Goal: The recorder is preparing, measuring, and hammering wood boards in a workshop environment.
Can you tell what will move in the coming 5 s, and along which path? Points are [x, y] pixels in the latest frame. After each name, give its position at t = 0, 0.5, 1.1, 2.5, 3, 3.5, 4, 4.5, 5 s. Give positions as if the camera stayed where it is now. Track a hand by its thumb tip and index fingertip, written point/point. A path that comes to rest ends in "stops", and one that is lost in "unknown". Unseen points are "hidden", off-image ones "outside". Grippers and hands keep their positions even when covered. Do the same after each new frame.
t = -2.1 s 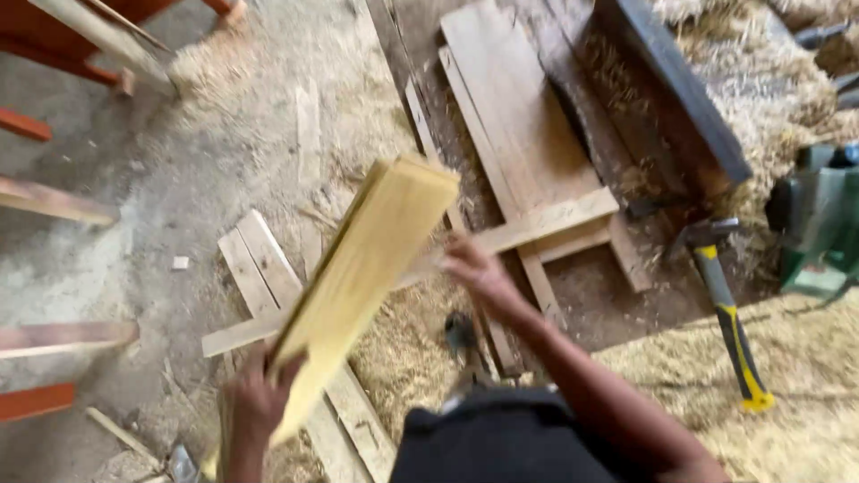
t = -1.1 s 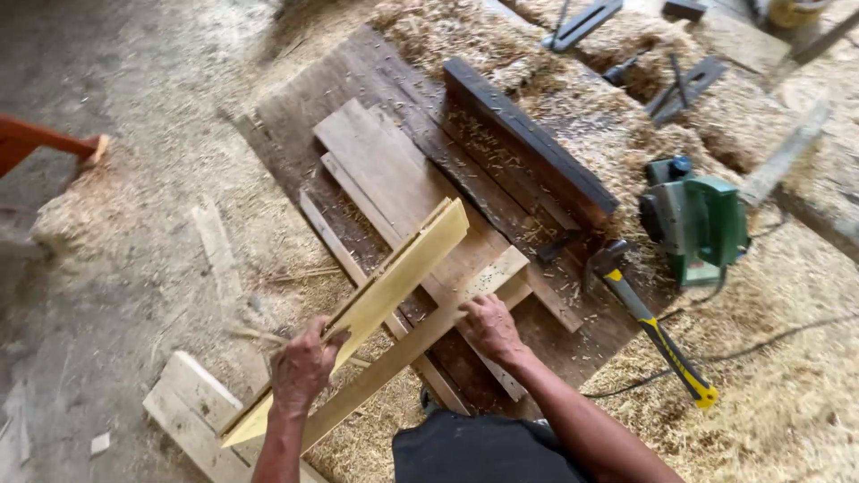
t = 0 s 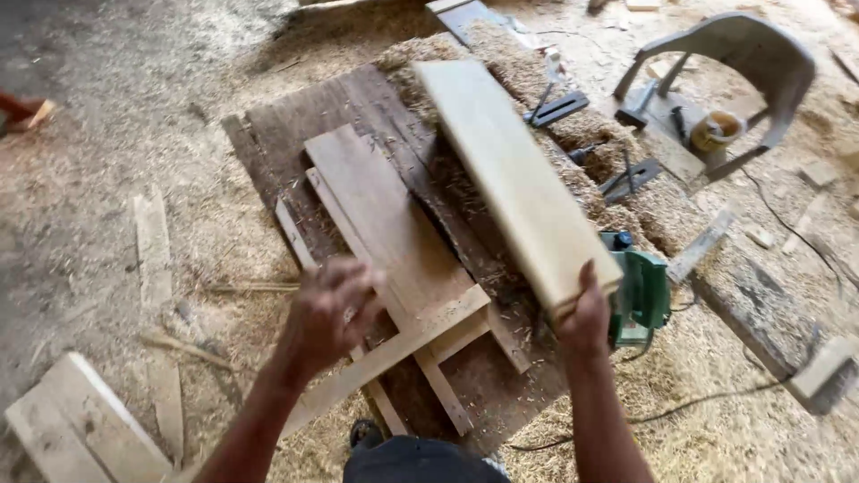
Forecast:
stack of pale yellow boards: [513, 177] [550, 172] [545, 176] stops
yellow and black claw hammer: [595, 374] [595, 374] [575, 364] [234, 335] [230, 350] [95, 267] [278, 333] [285, 334] [365, 303]
left hand: [381, 304]/[376, 282] outside/[262, 479] [279, 447]/[277, 429] [307, 408]/[307, 396] [317, 414]/[321, 398] [323, 414]/[327, 401] [319, 409]/[313, 399] [320, 412]/[310, 417] [316, 412]/[307, 381]
right hand: [597, 282]/[573, 274] [611, 240]/[599, 249] [620, 422]/[605, 430] [180, 308]/[181, 282] [183, 333]/[206, 328] outside/[16, 244] [172, 312]/[190, 302] [183, 313]/[203, 310] [311, 218]/[319, 229]

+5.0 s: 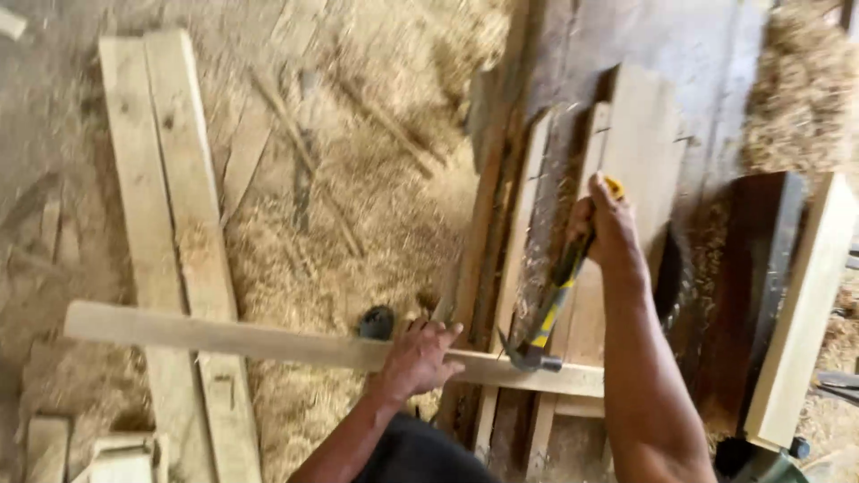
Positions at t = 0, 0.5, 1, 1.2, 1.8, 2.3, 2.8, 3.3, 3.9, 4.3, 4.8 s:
wooden saw sled with long fence strip: [638, 174] [638, 174] [638, 174] [638, 174] [638, 174] [660, 264] [651, 251] [635, 233] [601, 222] stops
yellow and black claw hammer: [564, 284] [612, 371] outside outside outside stops
left hand: [463, 360]/[468, 322] [535, 427]/[537, 414] [468, 368]/[473, 353] [407, 365]/[413, 356] [384, 400]/[390, 387] [356, 383]/[363, 367] [362, 415]/[360, 392] [361, 425]/[357, 410] [353, 438]/[350, 428] [358, 425]/[356, 415] [361, 424]/[356, 413]
right hand: [604, 171]/[600, 189] [715, 291]/[704, 311] outside outside [635, 386]/[603, 395] [648, 352]/[628, 365] [664, 355]/[639, 369] [672, 343]/[653, 360] [716, 269]/[721, 264] [708, 279]/[706, 280] [714, 284]/[713, 289]

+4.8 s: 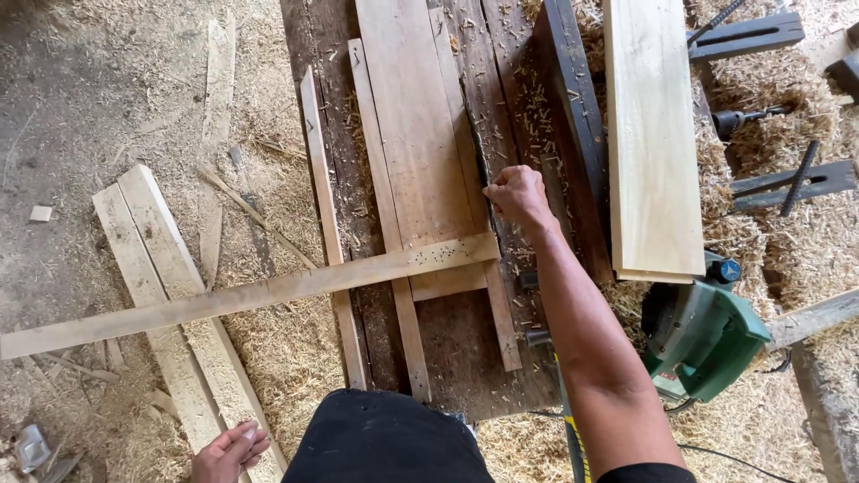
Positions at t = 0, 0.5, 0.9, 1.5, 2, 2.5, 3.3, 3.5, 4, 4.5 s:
stack of pale yellow boards: [654, 131] [654, 131] [654, 131] [663, 153] [677, 141] [458, 183] [295, 253] [312, 247] [350, 253] [355, 257]
left hand: [249, 433]/[254, 426] [239, 423]/[245, 414] [235, 428]/[239, 417] [227, 417]/[231, 397] [140, 395]/[163, 389] outside [142, 251]/[143, 277] [172, 243]/[170, 256] [196, 247]/[199, 273] [201, 247]/[208, 267]
right hand: [486, 189]/[493, 194] [482, 190]/[491, 190] [604, 220]/[605, 230] [708, 290]/[686, 283] [719, 256]/[707, 247] [614, 356]/[657, 324] [415, 219]/[461, 192] [431, 221]/[477, 197] [415, 299]/[433, 267] [421, 302]/[435, 262]

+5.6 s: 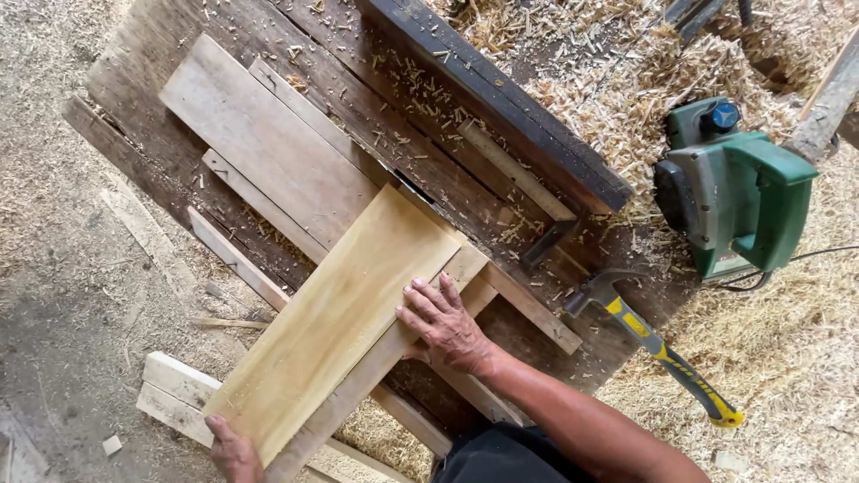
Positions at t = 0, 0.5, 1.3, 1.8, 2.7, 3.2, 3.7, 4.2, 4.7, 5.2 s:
stack of pale yellow boards: [342, 322] [336, 320] [338, 318] [345, 319] [335, 308] [328, 295] [340, 284] [333, 293] [327, 296] [294, 329]
right hand: [407, 354]/[399, 308] [406, 353]/[399, 304] [406, 356]/[401, 306] [402, 356]/[398, 306] [402, 358]/[401, 299] [398, 349]/[392, 295] [416, 328]/[403, 288] [429, 314]/[415, 277] [427, 310]/[410, 273] [399, 327]/[380, 292]

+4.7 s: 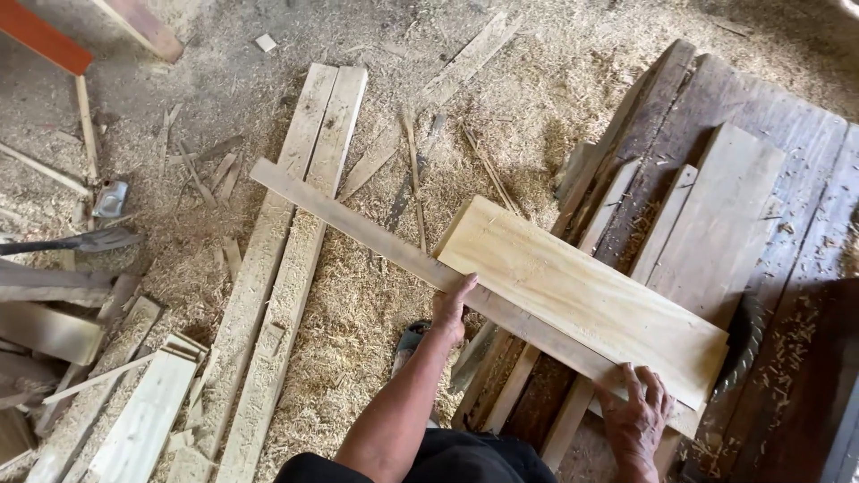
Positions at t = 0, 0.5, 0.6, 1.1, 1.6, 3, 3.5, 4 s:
stack of pale yellow boards: [581, 298] [534, 275] [543, 280] [551, 293] [563, 296] [561, 309] [615, 370] [560, 318]
wooden saw sled with long fence strip: [707, 241] [707, 241] [707, 241] [707, 241] [707, 241] [712, 272] [760, 316] [716, 273]
left hand: [478, 278]/[473, 277] [454, 280]/[445, 273] [454, 285]/[440, 275] [463, 292]/[446, 288] [461, 287]/[455, 280] [434, 283]/[435, 276] unknown
right hand: [594, 387]/[627, 363] [577, 369]/[610, 345] [581, 370]/[613, 345] [594, 379]/[626, 354] [611, 380]/[641, 354] [607, 418]/[660, 384] [599, 439]/[652, 407] [607, 424]/[659, 392]

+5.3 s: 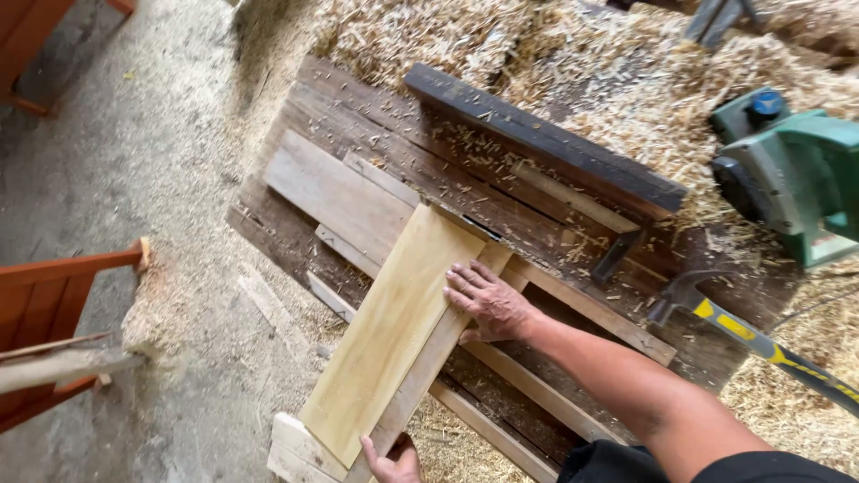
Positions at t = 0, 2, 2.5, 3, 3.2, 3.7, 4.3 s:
stack of pale yellow boards: [392, 331] [437, 414] [433, 410] [435, 394] [427, 382] [419, 373] [429, 387]
wooden saw sled with long fence strip: [356, 215] [386, 288] [377, 279] [370, 270] [352, 272] [355, 249] [364, 262]
right hand: [457, 341]/[447, 284] [521, 435]/[505, 374] [522, 419]/[500, 367] [517, 414]/[492, 364] [507, 410]/[482, 361] [506, 378]/[484, 334] [506, 381]/[481, 341]

